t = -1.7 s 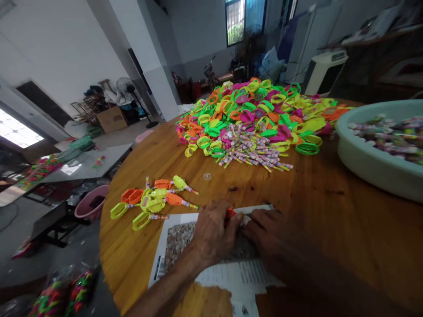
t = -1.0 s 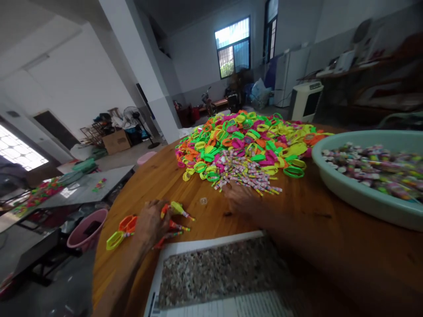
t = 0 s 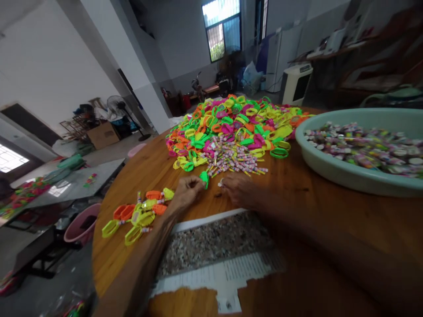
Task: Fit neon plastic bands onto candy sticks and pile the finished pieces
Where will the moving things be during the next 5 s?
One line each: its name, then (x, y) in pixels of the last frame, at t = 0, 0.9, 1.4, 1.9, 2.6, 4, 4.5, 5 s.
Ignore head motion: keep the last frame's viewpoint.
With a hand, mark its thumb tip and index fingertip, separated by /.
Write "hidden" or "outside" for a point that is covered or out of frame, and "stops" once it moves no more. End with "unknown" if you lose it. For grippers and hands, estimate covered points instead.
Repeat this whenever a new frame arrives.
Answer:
green plastic band: (204, 178) (214, 216) (214, 218) (216, 217) (222, 218) (162, 204) stops
pink-patterned candy stick: hidden (230, 219) (227, 219) (227, 221) hidden (173, 209) stops
yellow plastic band: hidden hidden hidden hidden hidden (174, 165) (178, 167) (188, 184)
pink-patterned candy stick: hidden (207, 182) (207, 182) (207, 182) (207, 182) hidden hidden (229, 230)
left hand: (207, 182)/(202, 188) (215, 228)/(218, 210) (210, 227)/(222, 213) (220, 219)/(222, 212) (225, 217)/(224, 218) (176, 163)/(173, 164) (180, 165)/(180, 166) unknown
right hand: (225, 186)/(227, 191) (236, 224)/(235, 225) (236, 225)/(235, 227) (240, 234)/(234, 233) (238, 229)/(231, 233) (208, 186)/(202, 187) (230, 201)/(216, 198) (239, 238)/(236, 236)

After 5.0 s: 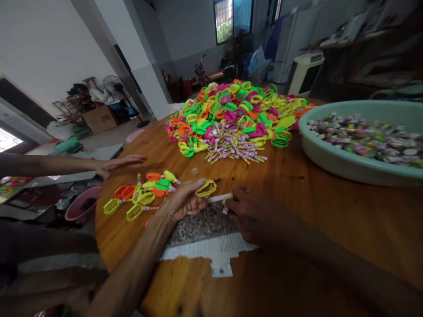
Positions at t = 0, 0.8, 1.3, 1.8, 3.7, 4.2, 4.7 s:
yellow plastic band: (187, 167) (212, 207) (212, 205) (212, 199) hidden (212, 195) (202, 200)
right hand: (234, 216)/(232, 215) (233, 211)/(232, 214) (227, 212)/(228, 216) (230, 214)/(226, 217) outside unknown

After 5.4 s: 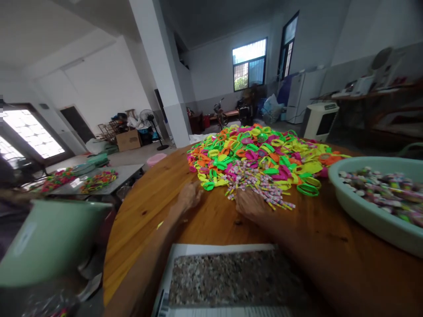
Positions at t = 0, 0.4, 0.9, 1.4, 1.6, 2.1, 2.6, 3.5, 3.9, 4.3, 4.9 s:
green plastic band: (208, 186) (209, 191) (213, 213) (212, 211) (214, 211) (223, 251) (221, 257) (222, 255) (225, 250) (223, 249) (191, 235)
pink-patterned candy stick: hidden hidden hidden (235, 209) (237, 216) (243, 258) (239, 258) (237, 256) (236, 260) (235, 264) (205, 246)
left hand: (201, 191)/(201, 183) (208, 194)/(207, 192) (208, 221)/(209, 221) (217, 217)/(214, 209) (216, 215)/(217, 209) (228, 254)/(225, 236) (225, 261)/(232, 256) (224, 261)/(231, 248) (230, 251)/(231, 249) (232, 250)/(228, 256) (198, 235)/(196, 236)

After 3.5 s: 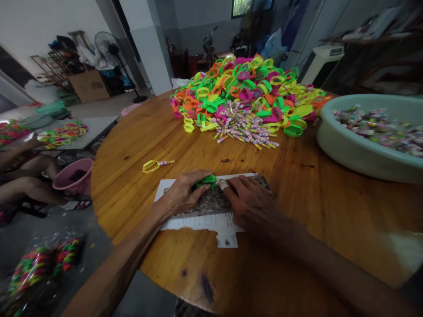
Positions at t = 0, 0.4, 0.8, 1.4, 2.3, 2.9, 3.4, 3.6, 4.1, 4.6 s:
green plastic band: (208, 180) (210, 177) (209, 177) (176, 170) (148, 171) stops
pink-patterned candy stick: (220, 183) (219, 185) (219, 187) (192, 178) (174, 170) (163, 166) stops
yellow plastic band: hidden hidden hidden (208, 121) (219, 132) (207, 152) (211, 146) (214, 146) (231, 141) (236, 158)
pink-patterned candy stick: hidden hidden hidden hidden hidden hidden (217, 148) (221, 148) (228, 151) (236, 155)
left hand: (209, 185)/(216, 176) (215, 177)/(215, 178) (217, 177)/(213, 183) (184, 170)/(182, 173) (210, 126)/(206, 138) (205, 154)/(205, 159) (211, 152)/(208, 150) (214, 146)/(208, 152) (231, 140)/(224, 146) (229, 154)/(230, 159)
right hand: (235, 199)/(226, 194) (232, 200)/(224, 196) (233, 199)/(225, 198) (219, 144)/(218, 144) (228, 147)/(224, 147) (227, 143)/(223, 142) (220, 156)/(219, 152) (221, 152)/(219, 151) (233, 139)/(230, 149) (232, 144)/(236, 152)

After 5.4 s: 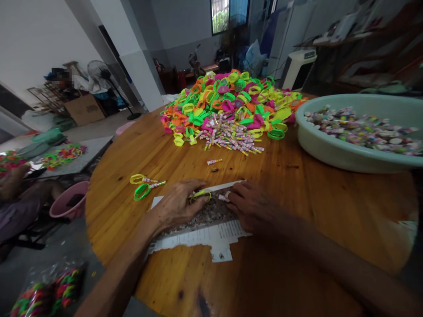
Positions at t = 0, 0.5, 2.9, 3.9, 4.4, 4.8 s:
yellow plastic band: (202, 195) (202, 191) (137, 182) stops
pink-patterned candy stick: (223, 197) (214, 194) hidden (149, 182) stops
yellow plastic band: (192, 139) (192, 139) (192, 141) (198, 187) (200, 189) (201, 189)
pink-patterned candy stick: (214, 161) (214, 161) (208, 159) (209, 194) stops
left hand: (207, 198)/(209, 187) (203, 196)/(210, 187) (194, 136)/(192, 135) (193, 182)/(196, 184) (192, 186)/(195, 189) (192, 187)/(196, 189)
right hand: (230, 203)/(229, 204) (220, 200)/(221, 202) (213, 167)/(212, 166) (214, 198)/(214, 200) stops

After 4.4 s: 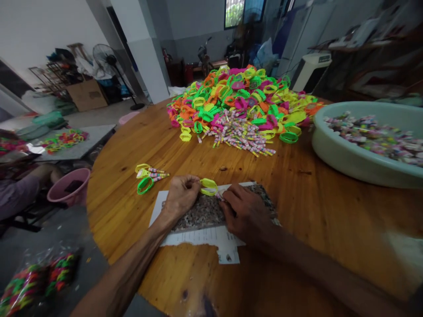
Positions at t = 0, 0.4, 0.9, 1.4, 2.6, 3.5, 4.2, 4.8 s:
yellow plastic band: (209, 187) (209, 187) (206, 190) (205, 190) (203, 189) (162, 151) stops
pink-patterned candy stick: (219, 195) (220, 193) (215, 194) hidden hidden (167, 159) stops
yellow plastic band: (186, 134) (186, 134) (186, 134) (186, 134) (186, 134) (179, 152) (203, 165) (207, 164)
pink-patterned candy stick: (199, 139) (199, 139) (199, 139) (199, 139) (199, 139) (199, 139) (206, 155) (214, 172)
left hand: (201, 183)/(203, 186) (200, 184)/(204, 187) (197, 188)/(200, 191) (198, 188)/(198, 193) (210, 189)/(206, 195) (153, 157)/(155, 159) unknown
right hand: (224, 201)/(222, 202) (225, 199)/(223, 201) (226, 203)/(221, 203) (225, 208)/(219, 207) (218, 216)/(215, 211) (186, 154)/(184, 154) (213, 163)/(213, 163) (229, 172)/(224, 175)

